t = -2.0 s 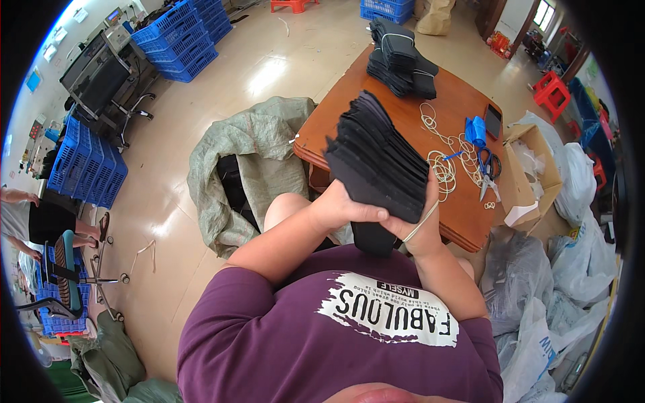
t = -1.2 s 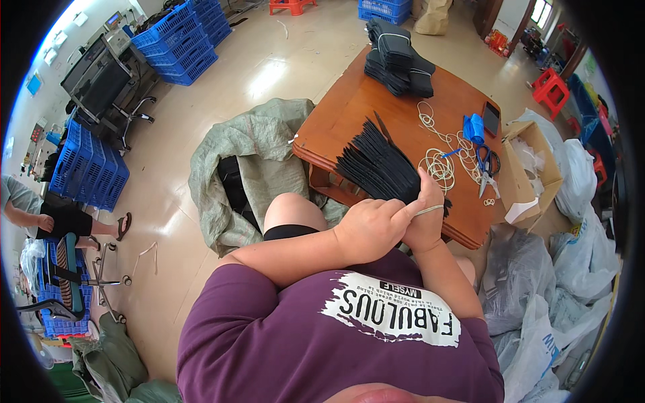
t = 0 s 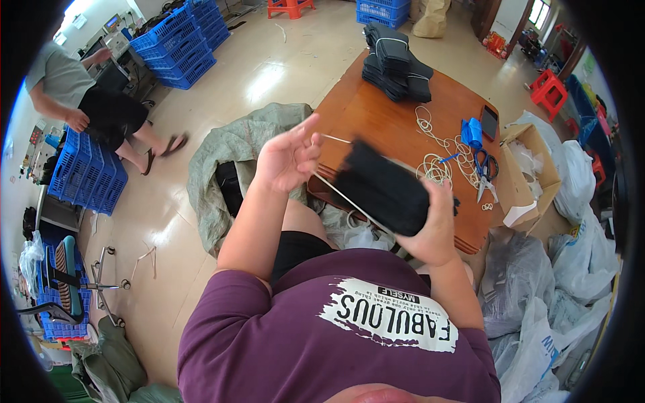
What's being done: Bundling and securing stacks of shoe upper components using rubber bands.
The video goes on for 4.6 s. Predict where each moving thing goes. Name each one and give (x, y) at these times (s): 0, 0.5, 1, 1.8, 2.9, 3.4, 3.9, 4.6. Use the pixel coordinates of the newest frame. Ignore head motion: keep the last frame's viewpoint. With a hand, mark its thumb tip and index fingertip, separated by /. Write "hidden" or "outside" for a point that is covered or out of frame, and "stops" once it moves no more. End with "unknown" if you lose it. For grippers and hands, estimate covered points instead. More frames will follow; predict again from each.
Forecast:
stack of black shoe uppers: (386, 191) (402, 186) (387, 185) (373, 179) (385, 179) (395, 167) (377, 162) (384, 161)
white rubber band: (345, 199) (382, 229) (387, 243) (426, 261) (438, 223) (431, 213) (425, 197) (405, 196)
left hand: (302, 133)/(315, 116) (357, 203)/(371, 174) (381, 243)/(396, 200) (361, 239)/(381, 182) (371, 244)/(391, 183) (374, 197)/(363, 148) (401, 224)/(411, 200) (380, 210)/(379, 205)
right hand: (400, 226)/(425, 182) (398, 237)/(444, 176) (387, 237)/(426, 174) (476, 306)/(463, 317) (395, 256)/(424, 158) (391, 214)/(429, 162) (391, 199)/(421, 163) (396, 203)/(425, 157)

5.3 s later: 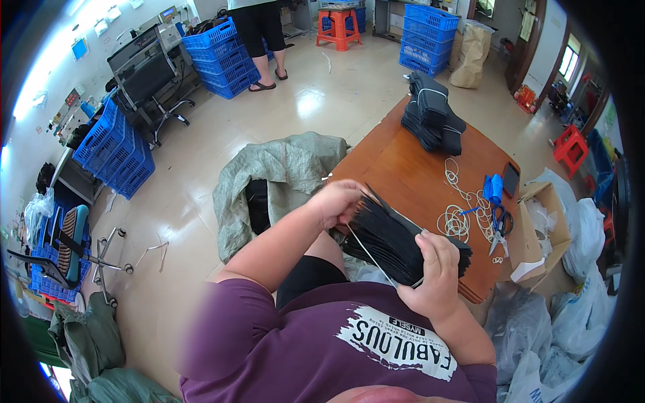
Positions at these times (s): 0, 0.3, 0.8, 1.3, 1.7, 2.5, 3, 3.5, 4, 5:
stack of black shoe uppers: (395, 242) (417, 233) (436, 235) (390, 219) (394, 219) (423, 188) (467, 112) (381, 106) (384, 125) (385, 123)
white rubber band: (369, 254) (393, 265) (425, 272) (393, 226) (398, 217) (428, 185) (472, 102) (380, 97) (381, 115) (385, 116)
left hand: (365, 194)/(365, 196) (373, 244)/(373, 247) (369, 217)/(387, 207) (386, 227)/(396, 218) (392, 239)/(396, 223) (421, 198)/(417, 181) (467, 120)/(460, 104) (382, 107)/(381, 106) (390, 124)/(372, 118) (397, 128)/(362, 119)
right hand: (406, 278)/(419, 238) (421, 270)/(450, 221) (448, 272)/(468, 212) (382, 260)/(409, 223) (396, 245)/(397, 227) (450, 249)/(464, 238) stops

